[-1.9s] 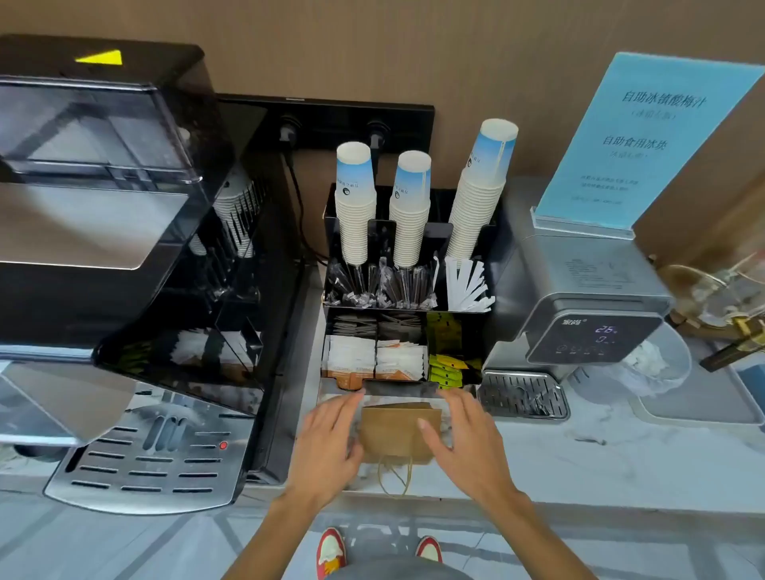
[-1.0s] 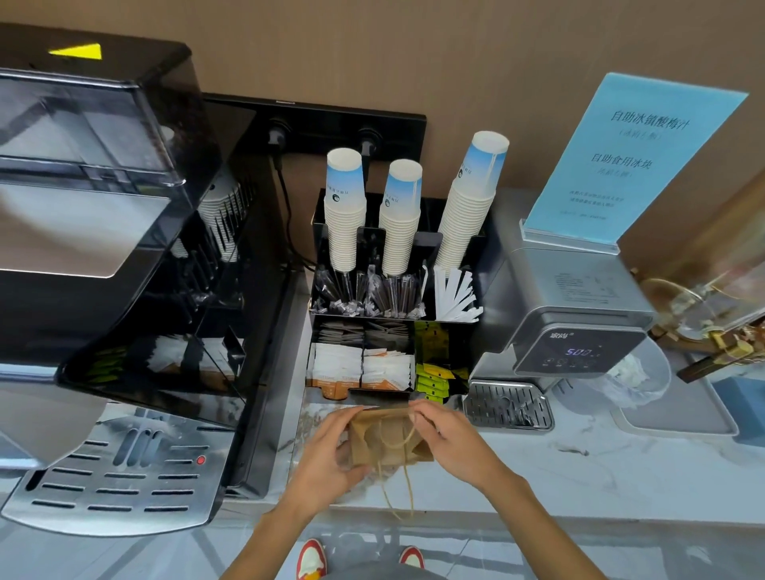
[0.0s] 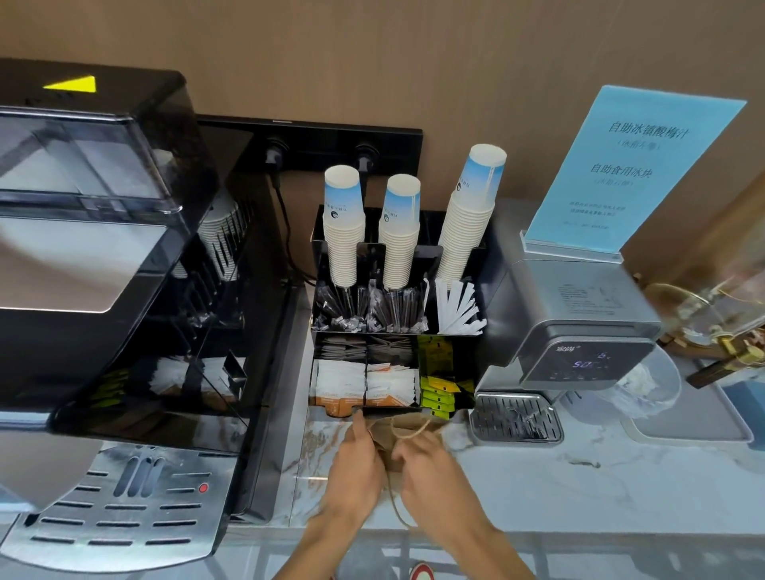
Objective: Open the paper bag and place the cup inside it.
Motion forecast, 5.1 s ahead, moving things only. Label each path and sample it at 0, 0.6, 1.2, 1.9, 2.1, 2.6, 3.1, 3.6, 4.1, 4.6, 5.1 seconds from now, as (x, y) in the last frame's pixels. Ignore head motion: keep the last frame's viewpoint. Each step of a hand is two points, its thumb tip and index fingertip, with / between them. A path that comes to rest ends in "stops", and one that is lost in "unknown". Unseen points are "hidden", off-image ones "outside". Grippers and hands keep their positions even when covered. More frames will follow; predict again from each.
brown paper bag with handles: (398, 438) (409, 430) (405, 430) (412, 435) (416, 438) (410, 434) (413, 430) (410, 430) (410, 428) (410, 432) (413, 439)
white paper cup: hidden hidden hidden (397, 447) (396, 444) (394, 439) (392, 435) (387, 435) (386, 427) (387, 430) (392, 436)
left hand: (362, 448)/(351, 400) (363, 447)/(351, 400) (353, 427)/(352, 408) (372, 434)/(368, 410) (377, 438)/(373, 414) (369, 434)/(364, 420) (368, 432)/(369, 423) (366, 426)/(363, 417) stops
right hand: (412, 465)/(390, 452) (401, 430)/(396, 400) (399, 477)/(377, 405) (415, 430)/(393, 436) (402, 440)/(398, 435) (392, 433)/(387, 425) (403, 433)/(396, 415) (400, 442)/(392, 433) (393, 452)/(380, 456) (394, 455)/(390, 460) (388, 458)/(388, 456)

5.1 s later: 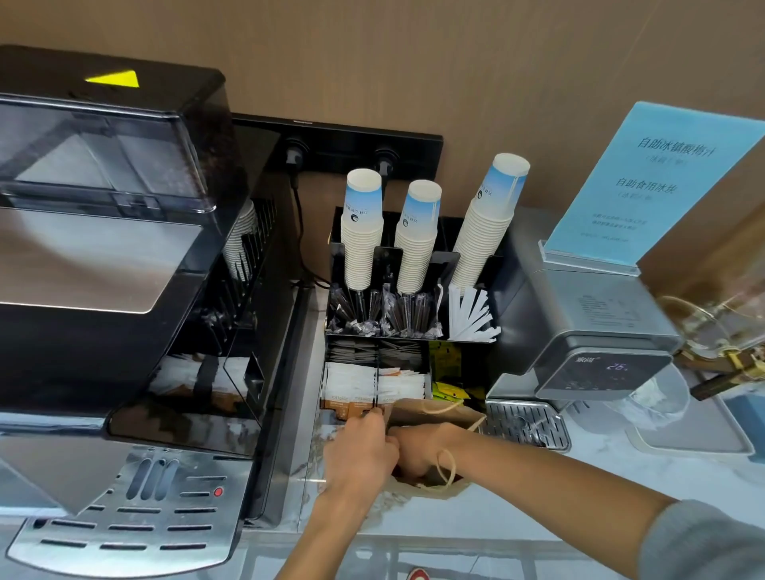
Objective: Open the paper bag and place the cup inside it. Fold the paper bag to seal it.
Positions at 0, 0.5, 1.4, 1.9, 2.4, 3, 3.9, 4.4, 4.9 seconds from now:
brown paper bag with handles: (428, 446) (425, 453) (426, 446) (421, 465) (422, 469) (422, 464) (411, 478) (412, 468) (414, 461)
left hand: (383, 432)/(381, 425) (387, 432)/(382, 433) (388, 480)/(392, 439) (377, 464)/(391, 466) (380, 433)/(377, 452) (420, 448)/(423, 438) (404, 444)/(401, 459) (381, 456)/(380, 465) (389, 452)/(375, 471)
right hand: (401, 464)/(400, 462) (424, 433)/(408, 440) (454, 486)/(454, 452) (445, 463)/(438, 440) (440, 468)/(444, 470) (424, 463)/(423, 426) (427, 453)/(441, 451) (443, 465)/(448, 461) (442, 460)/(461, 477)

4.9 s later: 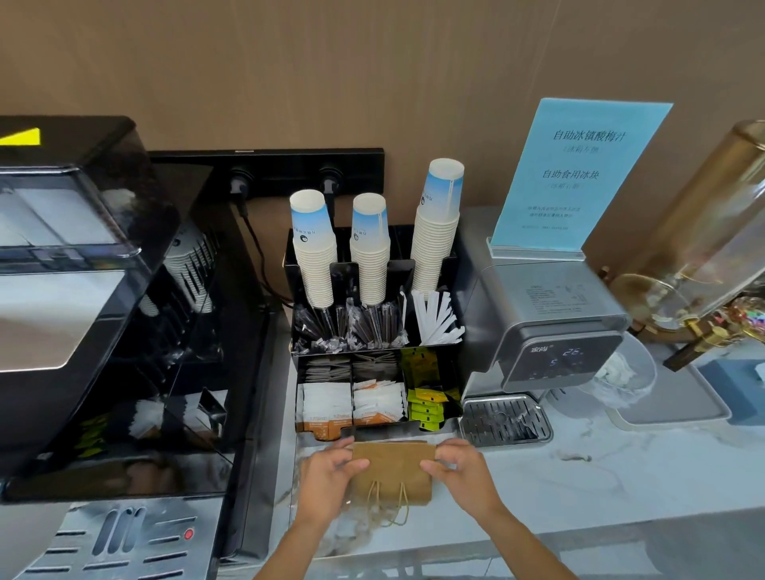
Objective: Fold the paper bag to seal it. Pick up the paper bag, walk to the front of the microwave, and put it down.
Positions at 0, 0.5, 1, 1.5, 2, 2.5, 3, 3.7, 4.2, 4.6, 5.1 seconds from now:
brown paper bag with handles: (391, 472) (412, 342) (632, 340) outside outside outside outside outside outside outside outside
left hand: (366, 467)/(350, 489) (370, 306)/(377, 312) (581, 274)/(590, 285) outside outside outside outside outside outside outside outside
right hand: (421, 468)/(438, 482) (456, 323)/(453, 329) (722, 330)/(716, 327) outside outside outside outside outside outside outside outside

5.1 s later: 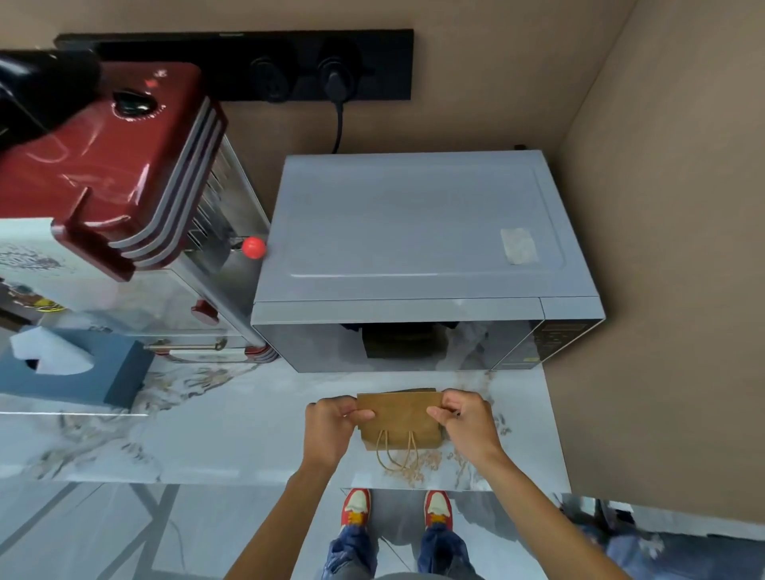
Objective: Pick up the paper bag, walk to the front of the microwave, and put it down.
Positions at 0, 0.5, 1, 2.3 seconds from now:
left hand: (370, 413)/(365, 424) (382, 401)/(392, 406) (367, 402)/(377, 414) (367, 406)/(371, 427)
right hand: (429, 411)/(445, 423) (401, 406)/(396, 407) (440, 407)/(417, 401) (438, 402)/(435, 400)

